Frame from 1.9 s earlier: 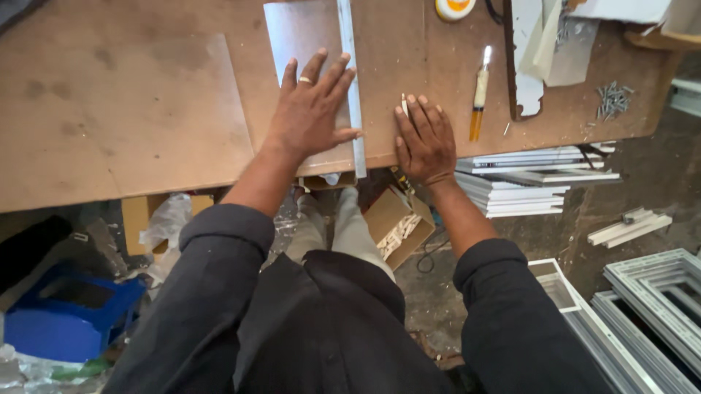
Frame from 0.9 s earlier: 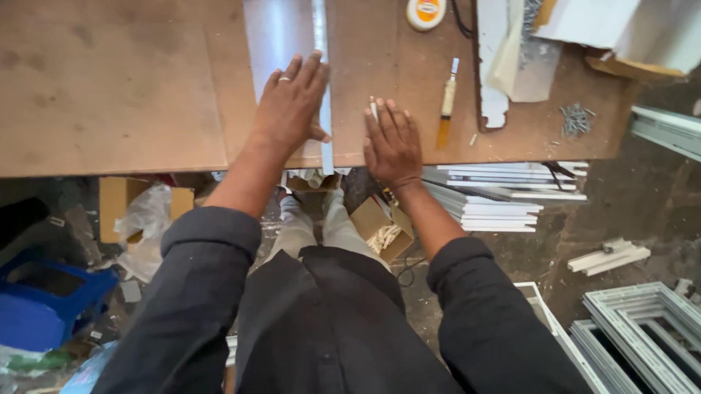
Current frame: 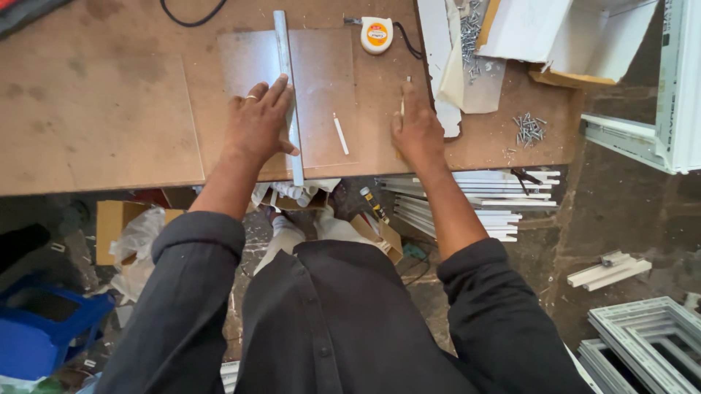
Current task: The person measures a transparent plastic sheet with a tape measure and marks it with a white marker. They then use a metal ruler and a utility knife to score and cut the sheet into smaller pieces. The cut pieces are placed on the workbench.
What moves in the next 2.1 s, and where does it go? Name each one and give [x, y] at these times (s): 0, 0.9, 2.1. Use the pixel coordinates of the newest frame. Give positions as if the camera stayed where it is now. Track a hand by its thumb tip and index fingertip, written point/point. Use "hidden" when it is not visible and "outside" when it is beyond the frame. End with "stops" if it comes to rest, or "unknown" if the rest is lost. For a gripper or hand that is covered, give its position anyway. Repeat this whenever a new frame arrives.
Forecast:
amber-handled cutter: [405, 109] [388, 167] [323, 41]
right hand: [397, 114]/[408, 81] [383, 161]/[364, 144] [296, 18]/[290, 21]

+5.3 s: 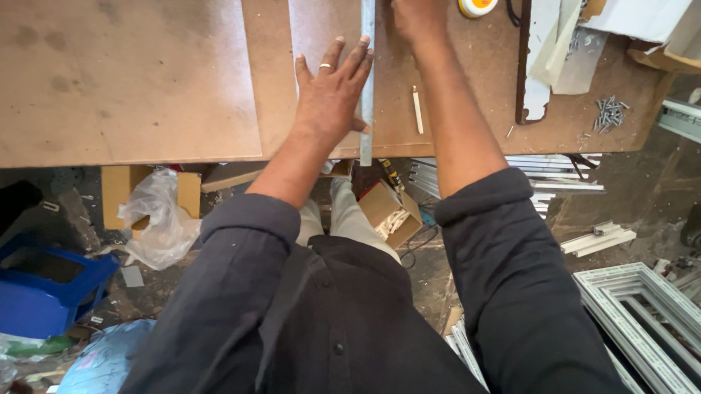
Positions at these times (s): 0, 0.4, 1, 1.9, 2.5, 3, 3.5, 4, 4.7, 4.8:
metal ruler: [367, 66] [369, 69] [369, 75] [368, 88] [368, 94] [366, 100] [367, 107] [329, 79] [471, 104] [478, 99]
amber-handled cutter: hidden hidden hidden [399, 80] [394, 129] [391, 164] [406, 192] [464, 270] [479, 173] [483, 165]
left hand: [360, 135]/[369, 49] [360, 135]/[369, 49] [359, 135]/[369, 50] [360, 134]/[366, 53] [361, 134]/[365, 54] [362, 135]/[365, 58] [363, 137]/[366, 62] [351, 138]/[324, 127] [470, 141]/[457, 148] [479, 134]/[465, 144]

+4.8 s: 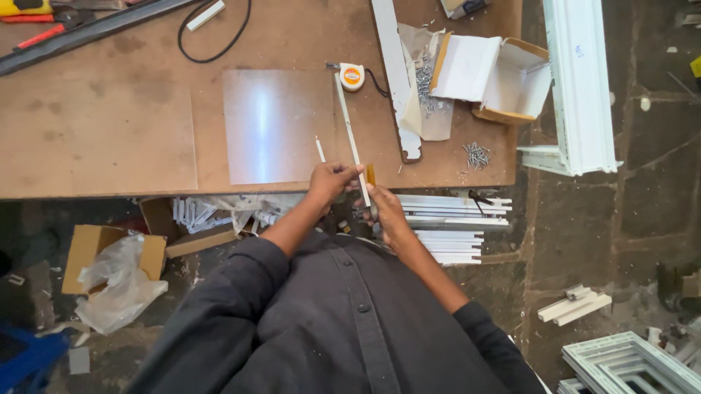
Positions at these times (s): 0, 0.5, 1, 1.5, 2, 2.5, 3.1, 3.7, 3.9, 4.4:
white marking pencil: [320, 150] [321, 153] [297, 158] [200, 149] [169, 146] [177, 133] [157, 102] [154, 108] stops
amber-handled cutter: [372, 193] [389, 183] [396, 169] [375, 142] stops
left hand: [363, 167]/[357, 177] [325, 156]/[311, 162] [298, 160]/[295, 165] [202, 146]/[200, 147] [159, 141]/[161, 140] [182, 134]/[176, 134] [160, 100]/[149, 90] [183, 117]/[178, 108] [266, 174]/[249, 147] [287, 203]/[259, 170]
right hand: [371, 186]/[361, 190] [370, 181]/[382, 179] [396, 180]/[397, 154] [379, 173]/[378, 154] [363, 201]/[363, 188] [367, 200]/[367, 189] [384, 210]/[383, 200] [372, 210]/[369, 201] [352, 203]/[343, 198] [337, 212]/[326, 214]

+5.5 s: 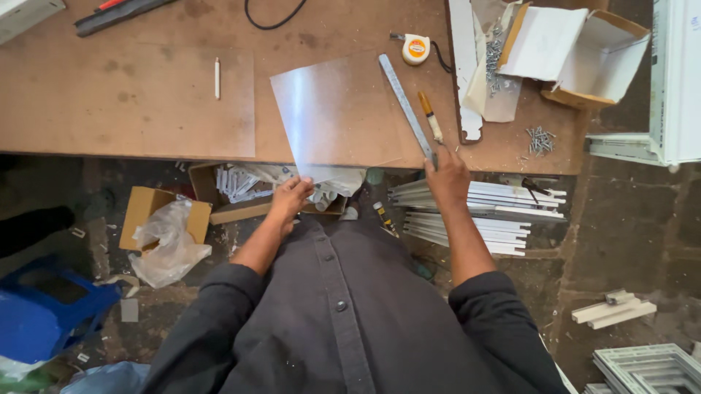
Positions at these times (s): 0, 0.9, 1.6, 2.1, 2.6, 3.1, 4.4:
clear square sheet: [337, 116] [347, 121] [365, 132] [367, 140] [346, 171] [315, 157] [321, 158]
metal ruler: [407, 109] [425, 114] stops
clear square sheet: [199, 102] [199, 102] [197, 101] [194, 101] [156, 93] [166, 110] [166, 110]
left hand: [311, 177]/[314, 176] [323, 178]/[325, 180] [263, 142]/[256, 119] [255, 127]/[230, 91] [217, 121]/[186, 84] [243, 173]/[251, 173] [297, 200]/[298, 201]
right hand: [425, 159]/[438, 145] [360, 204]/[354, 202] [379, 192]/[376, 180] [371, 204]/[383, 182] [357, 239]/[368, 215] [340, 209]/[344, 189] [428, 110]/[441, 108]

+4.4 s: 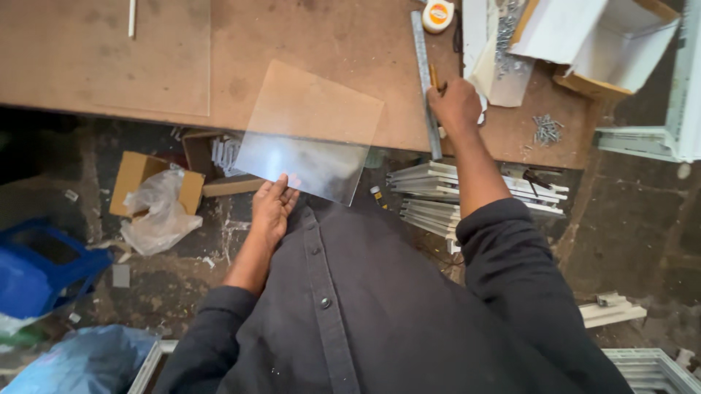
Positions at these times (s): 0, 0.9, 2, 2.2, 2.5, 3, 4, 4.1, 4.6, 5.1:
clear square sheet: [311, 131] [316, 143] [315, 142] [314, 142] [313, 144] [315, 144] [325, 131] [325, 130] [324, 129] [324, 122]
amber-handled cutter: [437, 96] [418, 151] [374, 184] [373, 184] [374, 184] [372, 184] [408, 196] [414, 195] [404, 164] [383, 175]
left hand: [284, 175]/[285, 175] [292, 187]/[297, 189] [286, 185]/[295, 188] [285, 185]/[294, 188] [285, 187]/[293, 189] [287, 186]/[296, 190] [296, 173]/[308, 176] [296, 170]/[309, 175] [286, 164]/[288, 170] [277, 158]/[280, 162]
right hand: [429, 87]/[443, 87] [431, 171]/[430, 167] [373, 183]/[366, 180] [371, 185]/[365, 177] [368, 192]/[363, 178] [366, 194]/[363, 176] [398, 200]/[402, 198] [405, 196]/[410, 203] [405, 163]/[397, 164] [382, 176]/[377, 179]

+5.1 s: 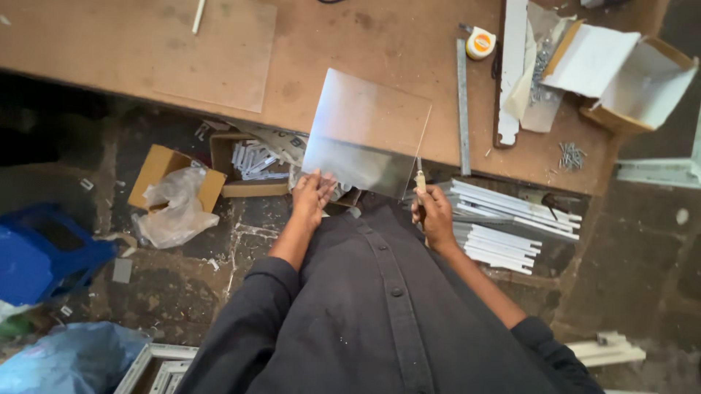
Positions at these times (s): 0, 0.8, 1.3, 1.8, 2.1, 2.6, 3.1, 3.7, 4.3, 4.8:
clear square sheet: [367, 134] [356, 130] [363, 135] [364, 135] [364, 148] [364, 152] [361, 158] stops
amber-handled cutter: [421, 188] [308, 181] [257, 172] [258, 167] [267, 167] [290, 168] [301, 172] [298, 169] [296, 165] [307, 168]
left hand: [319, 163]/[320, 168] [310, 183]/[325, 179] [258, 169]/[271, 167] [262, 166]/[271, 156] [271, 165]/[277, 158] [295, 160]/[304, 155] [300, 164]/[314, 159] [297, 165]/[308, 160] [305, 158]/[319, 155] [311, 164]/[322, 158]
right hand: [420, 189]/[415, 191] [306, 191]/[304, 185] [337, 174]/[324, 177] [357, 170]/[352, 169] [363, 186]/[356, 185] [366, 192]/[359, 192] [363, 198]/[356, 199] stops

